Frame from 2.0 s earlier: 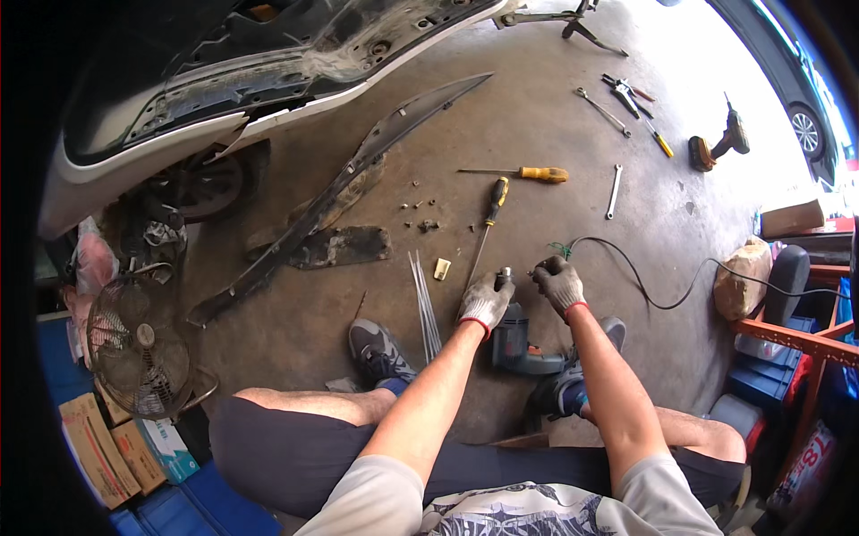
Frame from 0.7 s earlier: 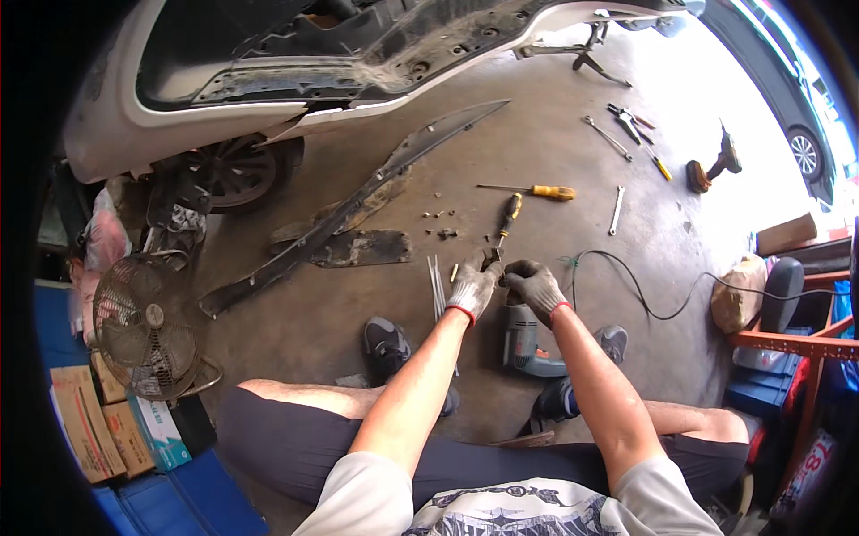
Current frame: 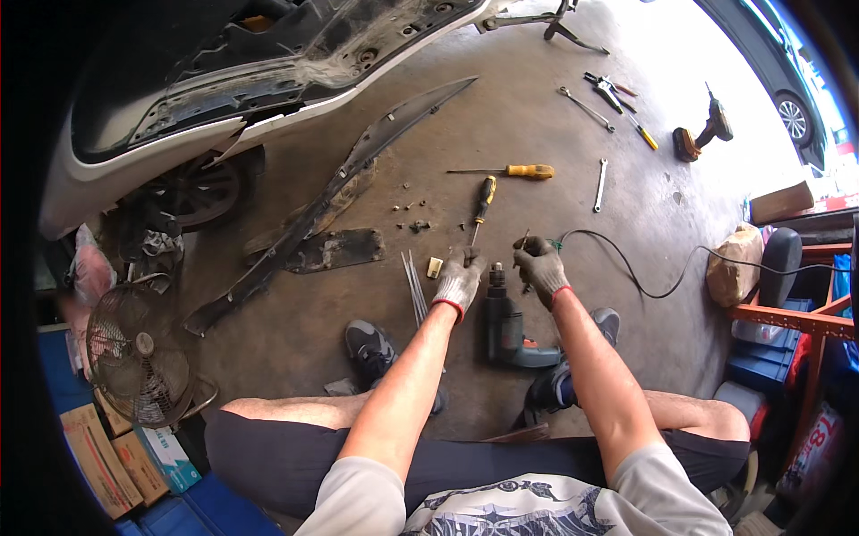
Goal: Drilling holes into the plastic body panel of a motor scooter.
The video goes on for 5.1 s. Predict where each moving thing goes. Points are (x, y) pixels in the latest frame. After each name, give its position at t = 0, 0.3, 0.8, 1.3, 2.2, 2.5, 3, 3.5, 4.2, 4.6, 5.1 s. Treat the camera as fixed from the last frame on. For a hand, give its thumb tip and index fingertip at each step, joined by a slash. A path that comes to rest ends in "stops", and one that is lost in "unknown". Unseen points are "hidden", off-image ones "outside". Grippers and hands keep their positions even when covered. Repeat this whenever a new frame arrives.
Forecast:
twist drill bit: (525, 240) (531, 243) (511, 240) (509, 253) (511, 246) stops
left hand: (485, 257)/(480, 254) (511, 280)/(492, 274) (499, 277)/(503, 276) (495, 278)/(505, 282) (515, 276)/(509, 285) (510, 275)/(510, 278) (502, 276)/(506, 278) (504, 277)/(506, 278) (502, 276)/(509, 277) (497, 275)/(505, 278) (507, 271)/(504, 275)

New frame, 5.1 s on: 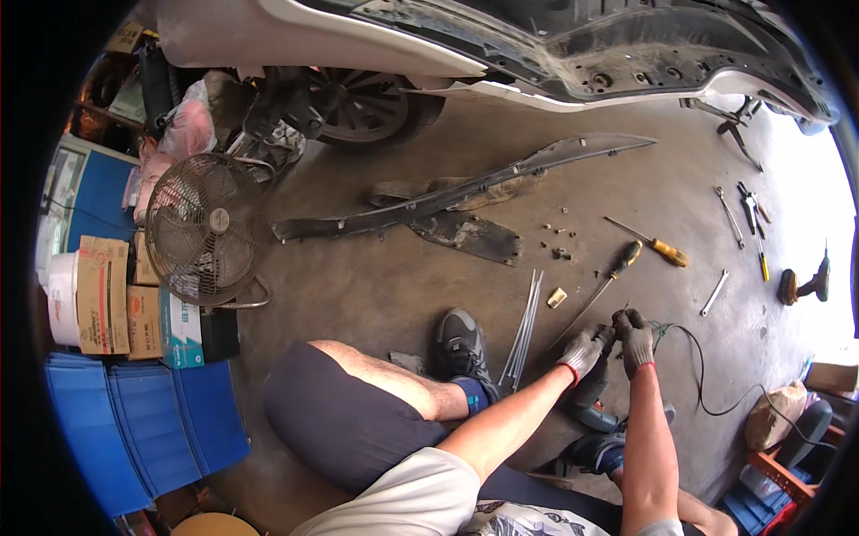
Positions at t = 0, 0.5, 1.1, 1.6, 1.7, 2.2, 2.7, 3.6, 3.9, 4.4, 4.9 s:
gray corded electric drill: (591, 386) (592, 389) (594, 392) (587, 378) (587, 380) (587, 379) (591, 380) (590, 382) (586, 382) (573, 380) (571, 382)
twist drill bit: (625, 308) (628, 307) (628, 313) (609, 305) (610, 306) (615, 307) (623, 312) (623, 310) (615, 312) (598, 305) (595, 307)
chuck key with green tie: hidden hidden (635, 352) (634, 346) (634, 344) (632, 337) (630, 335) (622, 333) (613, 332) hidden hidden
left hand: (612, 329)/(605, 331) (615, 328)/(610, 331) (622, 330)/(613, 343) (598, 317)/(603, 324) (600, 317)/(606, 326) (605, 322)/(611, 328) (614, 328)/(620, 332) (610, 325)/(618, 334) (604, 327)/(611, 333) (589, 316)/(599, 320) (586, 315)/(599, 323)
right hand: (619, 315)/(615, 317) (622, 314)/(618, 317) (649, 342)/(649, 335) (630, 354)/(634, 339) (627, 361)/(632, 350) (637, 327)/(635, 326) (631, 331)/(637, 323) (630, 342)/(627, 336) (625, 344)/(618, 336) (608, 343)/(605, 335) (591, 340)/(596, 330)

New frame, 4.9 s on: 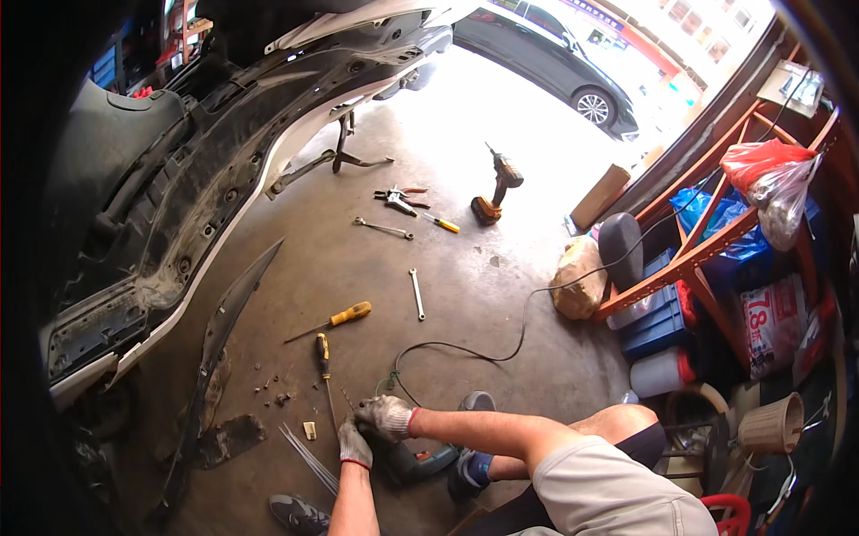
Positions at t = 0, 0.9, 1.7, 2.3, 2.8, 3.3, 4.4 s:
gray corded electric drill: (396, 458) (402, 458) (400, 459) (401, 462) (404, 453) (406, 453) (290, 382)
twist drill bit: (348, 401) (346, 402) hidden hidden hidden hidden (192, 350)
left hand: (349, 412)/(364, 407) (347, 413)/(361, 408) (350, 418)/(362, 411) (357, 415)/(371, 408) (356, 412)/(374, 413) (369, 412)/(366, 415) (145, 412)/(148, 409)
right hand: (362, 429)/(361, 418) (354, 424)/(358, 417) (356, 431)/(358, 424) (357, 422)/(361, 416) (364, 415)/(368, 408) (388, 368)/(385, 352) (324, 432)/(303, 406)

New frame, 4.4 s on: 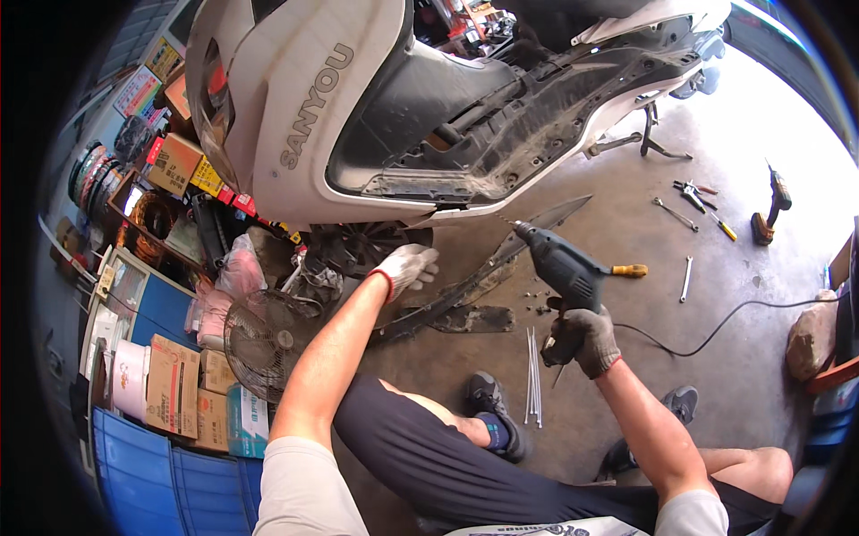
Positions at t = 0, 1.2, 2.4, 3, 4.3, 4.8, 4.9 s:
gray corded electric drill: (566, 272) (541, 275) (506, 292) (490, 292) stops
twist drill bit: (506, 221) (493, 209) (472, 219) (460, 222) (470, 220) stops
left hand: (436, 251)/(435, 256) (433, 213)/(416, 210) (433, 208)/(417, 213) (431, 206)/(439, 219) (430, 205)/(445, 218) (425, 209)/(424, 216) (427, 211)/(427, 219)
right hand: (569, 316)/(565, 296) (537, 324)/(534, 298) (497, 334)/(492, 312) (477, 339)/(477, 315) stops

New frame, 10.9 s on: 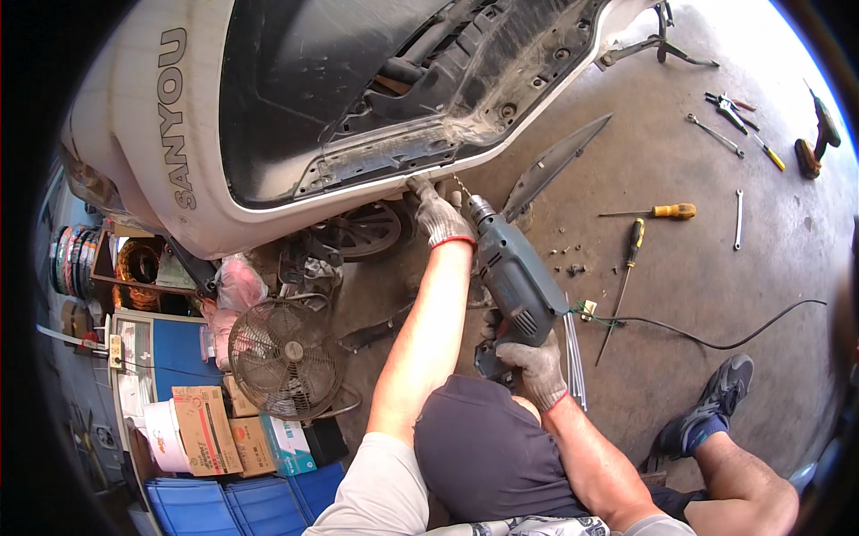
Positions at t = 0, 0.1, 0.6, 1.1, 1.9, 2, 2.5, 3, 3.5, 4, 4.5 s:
gray corded electric drill: (518, 280) (518, 280) (521, 278) (526, 277) (537, 274) (536, 273) (544, 270) (542, 270) (544, 271) (558, 269) (560, 269)
twist drill bit: (462, 185) (462, 185) (466, 184) (471, 182) (486, 180) (486, 179) (492, 175) (487, 178) (490, 178) (510, 173) (515, 174)
left hand: (411, 178)/(412, 179) (412, 177)/(413, 179) (410, 178)/(418, 178) (409, 179)/(421, 182) (407, 179)/(418, 180) (406, 181)/(417, 181) (401, 190)/(411, 181) (402, 178)/(400, 179) (399, 179)/(382, 182) stops
right hand: (505, 350)/(501, 310) (506, 351)/(502, 309) (508, 350)/(505, 308) (510, 349)/(507, 308) (519, 346)/(516, 308) (520, 346)/(517, 306) (527, 345)/(525, 301) (526, 344)/(524, 299) (528, 345)/(528, 300) (540, 337)/(538, 295) (541, 339)/(541, 292)

